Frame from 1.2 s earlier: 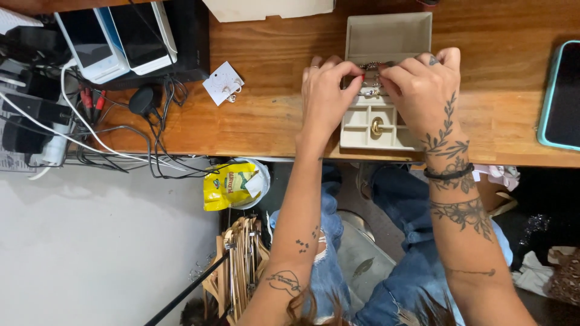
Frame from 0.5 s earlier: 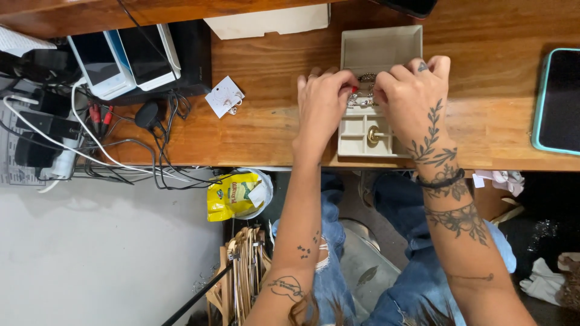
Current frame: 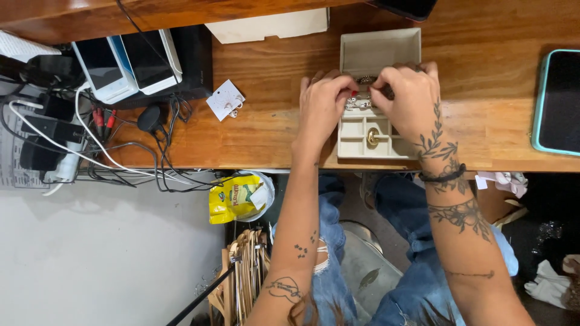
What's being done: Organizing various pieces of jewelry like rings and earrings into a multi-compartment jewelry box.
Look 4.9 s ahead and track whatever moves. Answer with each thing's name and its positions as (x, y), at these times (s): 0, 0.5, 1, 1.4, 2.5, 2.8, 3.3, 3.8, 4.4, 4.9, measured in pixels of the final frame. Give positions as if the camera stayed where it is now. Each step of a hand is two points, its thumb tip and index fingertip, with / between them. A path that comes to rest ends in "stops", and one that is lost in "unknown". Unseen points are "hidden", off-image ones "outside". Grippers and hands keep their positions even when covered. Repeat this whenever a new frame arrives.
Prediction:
left hand: (346, 94)/(355, 93) (346, 97)/(350, 94) (346, 95)/(351, 92) (361, 95)/(357, 90) (360, 94)/(362, 91) (362, 79)/(363, 73) (354, 67)/(348, 50) (371, 86)/(375, 80) (384, 96)/(390, 88) (382, 97)/(389, 89)
right hand: (374, 85)/(380, 89) (373, 90)/(373, 84) (372, 88)/(377, 93) (372, 84)/(377, 92) (376, 90)/(376, 95) (416, 61)/(415, 52) (416, 69)/(435, 37) (397, 83)/(395, 78) (397, 78)/(396, 80) (400, 76)/(402, 79)

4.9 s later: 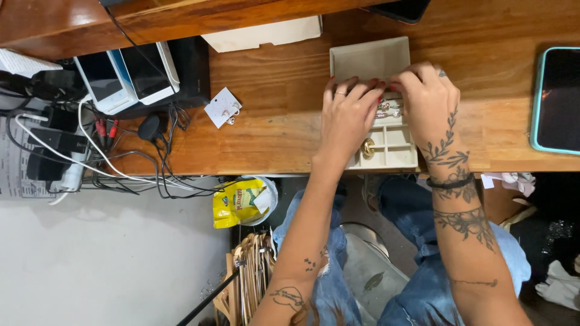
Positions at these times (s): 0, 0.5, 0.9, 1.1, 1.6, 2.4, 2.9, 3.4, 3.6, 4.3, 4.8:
left hand: (375, 101)/(383, 93) (379, 99)/(383, 86) (378, 102)/(383, 87) (377, 98)/(380, 78) (393, 101)/(386, 77) (379, 104)/(375, 77) (361, 107)/(361, 96) (363, 165)/(362, 140) (364, 163)/(361, 139) (364, 131)/(357, 141) (351, 112)/(355, 106)
right hand: (392, 79)/(394, 82) (397, 92)/(396, 78) (388, 110)/(386, 93) (378, 111)/(381, 88) (378, 106)/(391, 71) (361, 106)/(377, 70) (393, 103)/(399, 83) (372, 161)/(373, 141) (370, 159)/(373, 141) (540, 94)/outside (358, 162)/(357, 148)

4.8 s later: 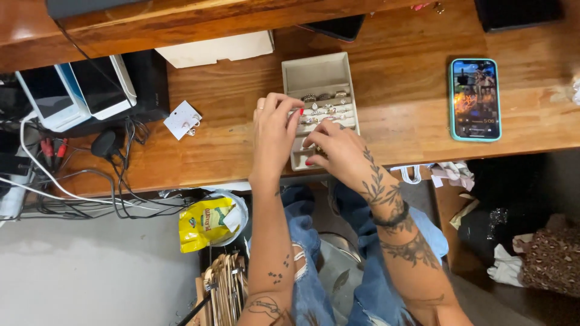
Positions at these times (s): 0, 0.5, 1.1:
chunky gold ring: (320, 147) (317, 147) (404, 109)
left hand: (299, 114)/(303, 108) (311, 119)/(314, 114) (315, 123)/(314, 116)
right hand: (312, 161)/(310, 148) (322, 157)/(317, 141) (396, 116)/(399, 98)

